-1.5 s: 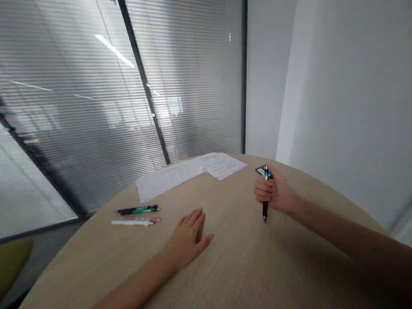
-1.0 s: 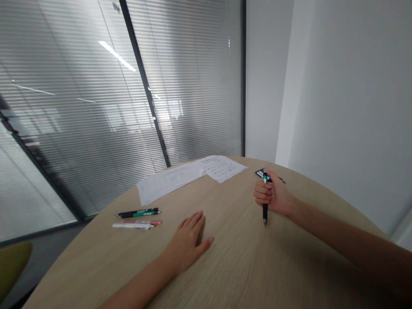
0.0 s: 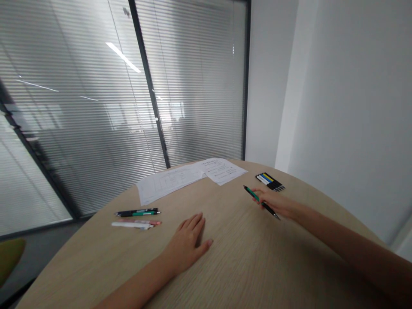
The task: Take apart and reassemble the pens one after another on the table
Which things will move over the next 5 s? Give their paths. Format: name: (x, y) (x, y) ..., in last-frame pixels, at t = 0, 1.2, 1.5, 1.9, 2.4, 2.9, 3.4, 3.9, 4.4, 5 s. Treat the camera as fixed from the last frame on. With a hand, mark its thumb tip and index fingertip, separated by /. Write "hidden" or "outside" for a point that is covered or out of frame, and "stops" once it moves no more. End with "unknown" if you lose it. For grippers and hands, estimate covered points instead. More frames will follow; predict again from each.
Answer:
green pen with black grip: (261, 202) (268, 197) (265, 190) (263, 186) stops
right hand: (259, 202)/(250, 193) (283, 206)/(288, 210) (276, 198)/(279, 202) (271, 193)/(275, 196) (272, 191)/(275, 195) (271, 192)/(275, 196) (267, 191)/(273, 196) (232, 225)/(226, 210) stops

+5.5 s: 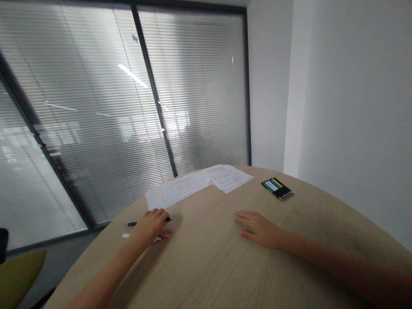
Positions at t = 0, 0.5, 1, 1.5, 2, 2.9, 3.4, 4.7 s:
green pen barrel with black clip: (153, 218) (156, 208) (150, 223) (154, 224) (165, 228) (200, 227) (219, 220) (226, 215)
left hand: (168, 227)/(167, 223) (148, 195)/(148, 195) (142, 196)/(140, 206) (146, 200)/(143, 206) (156, 202)/(153, 212) (197, 221)/(193, 216) (212, 210)/(214, 211) (203, 207)/(214, 210)

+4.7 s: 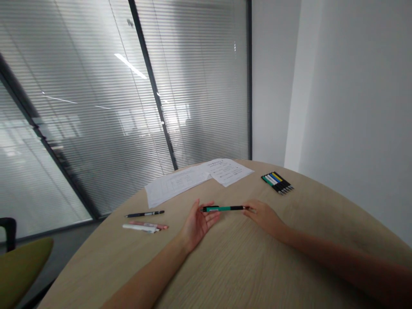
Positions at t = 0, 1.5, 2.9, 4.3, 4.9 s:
left hand: (200, 200)/(212, 204) (214, 211)/(215, 214) (214, 208)/(212, 216) stops
right hand: (243, 211)/(242, 212) (249, 199)/(253, 211) (248, 200)/(251, 210) (247, 201)/(248, 207) (247, 202)/(247, 204)

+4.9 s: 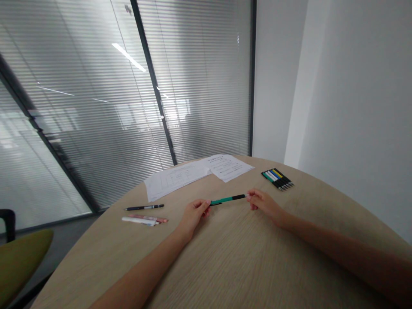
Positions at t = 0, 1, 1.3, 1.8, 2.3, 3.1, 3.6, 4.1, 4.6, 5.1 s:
green pen barrel with black clip: (225, 200) (226, 201) (226, 200) (224, 198) (219, 193) (223, 200) (221, 200) (202, 192) (211, 197) (216, 224)
thin ink refill: hidden hidden hidden hidden (238, 187) (244, 199) (245, 199) (240, 188) (242, 187) (238, 190)
left hand: (212, 201)/(211, 210) (213, 201)/(211, 210) (212, 201)/(211, 210) (210, 199)/(210, 209) (205, 196)/(205, 206) (208, 198)/(207, 208) (205, 196)/(205, 207) (185, 192)/(191, 202) (194, 192)/(197, 202) (205, 199)/(201, 213)
right hand: (247, 198)/(247, 199) (248, 196)/(249, 204) (247, 198)/(245, 199) (250, 193)/(248, 195) (253, 198)/(252, 199) (254, 199)/(247, 196) (249, 200)/(249, 203) (255, 192)/(256, 196) (256, 192)/(256, 196) (254, 194)/(255, 198)

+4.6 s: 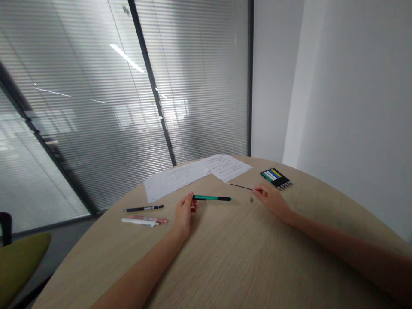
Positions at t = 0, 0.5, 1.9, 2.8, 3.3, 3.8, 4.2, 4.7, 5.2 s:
green pen barrel with black clip: (210, 197) (216, 224) (209, 201) (211, 201) (220, 202) (225, 195) (231, 195) (236, 192) (231, 193)
thin ink refill: (241, 187) (238, 190) (236, 210) (227, 225) stops
left hand: (194, 193)/(196, 202) (205, 199)/(201, 213) (193, 194)/(195, 202) (194, 193)/(196, 201) (204, 192)/(206, 201) (211, 184)/(211, 192) (220, 182)/(220, 189) (234, 177)/(233, 182) (233, 178)/(232, 182)
right hand: (256, 192)/(255, 195) (253, 194)/(254, 198) (246, 214)/(248, 217) (248, 202)/(253, 210) (254, 192)/(255, 201) (252, 192)/(252, 201) stops

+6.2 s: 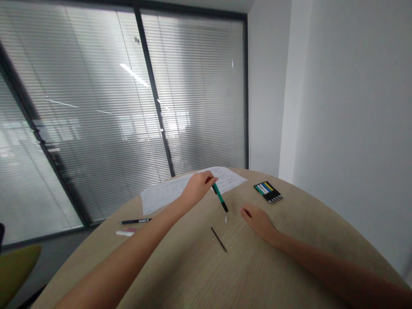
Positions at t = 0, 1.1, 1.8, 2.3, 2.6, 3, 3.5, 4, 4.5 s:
green pen barrel with black clip: (220, 196) (209, 226) (200, 213) (199, 213) (199, 215) (199, 216) (201, 221) (216, 229) (241, 259)
thin ink refill: (218, 239) (218, 239) (218, 239) (218, 239) (218, 239) (218, 239) (219, 247) (233, 213) (232, 217)
black pen grip sleeve: hidden (224, 228) (230, 214) (221, 218) stops
left hand: (216, 179)/(214, 186) (195, 217)/(193, 228) (184, 211)/(185, 219) (182, 212)/(183, 219) (182, 212)/(183, 219) (183, 212)/(183, 219) (183, 213)/(184, 223) (196, 218)/(197, 227) (220, 253)/(221, 246)
right hand: (241, 210)/(244, 218) (232, 232)/(229, 229) (238, 213)/(235, 214) (222, 216)/(217, 212) (224, 220)/(218, 215) (227, 222)/(225, 221) (235, 248)/(237, 257) (246, 221)/(246, 223) (245, 224)/(244, 225)

